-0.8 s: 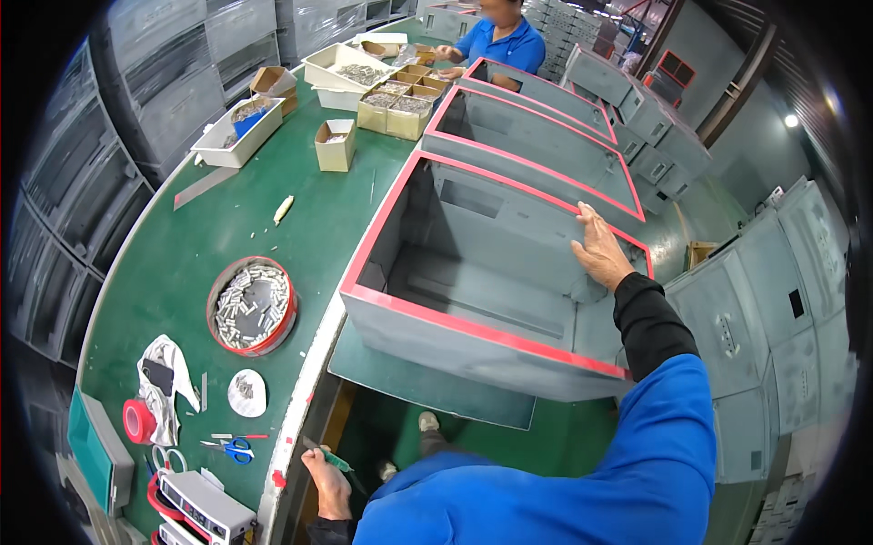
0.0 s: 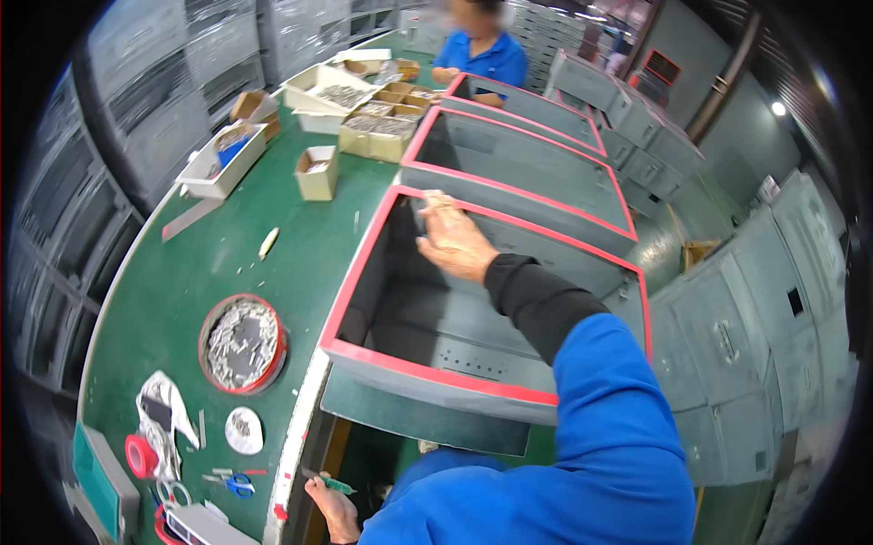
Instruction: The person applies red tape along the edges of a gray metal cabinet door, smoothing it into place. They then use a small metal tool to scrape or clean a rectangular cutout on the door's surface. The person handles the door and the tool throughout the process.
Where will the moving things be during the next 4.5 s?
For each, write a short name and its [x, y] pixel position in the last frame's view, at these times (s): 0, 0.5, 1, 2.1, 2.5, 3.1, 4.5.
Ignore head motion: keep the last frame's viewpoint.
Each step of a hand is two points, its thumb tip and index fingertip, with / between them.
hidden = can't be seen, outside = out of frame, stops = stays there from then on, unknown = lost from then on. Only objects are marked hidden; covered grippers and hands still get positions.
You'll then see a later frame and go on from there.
small green-handled knife: [333, 484] [341, 483] [352, 454] [235, 496] [241, 502] [241, 502] hidden
left hand: [312, 479]/[316, 476] [316, 473]/[319, 470] [339, 443]/[338, 444] [265, 479]/[256, 486] [415, 486]/[426, 475] [531, 504]/[536, 492] [344, 516]/[335, 527]
right hand: [423, 241]/[427, 210] [457, 247]/[460, 214] [595, 286]/[607, 256] [541, 476]/[515, 444] [402, 515]/[388, 498] [547, 469]/[547, 468] [638, 341]/[631, 344]

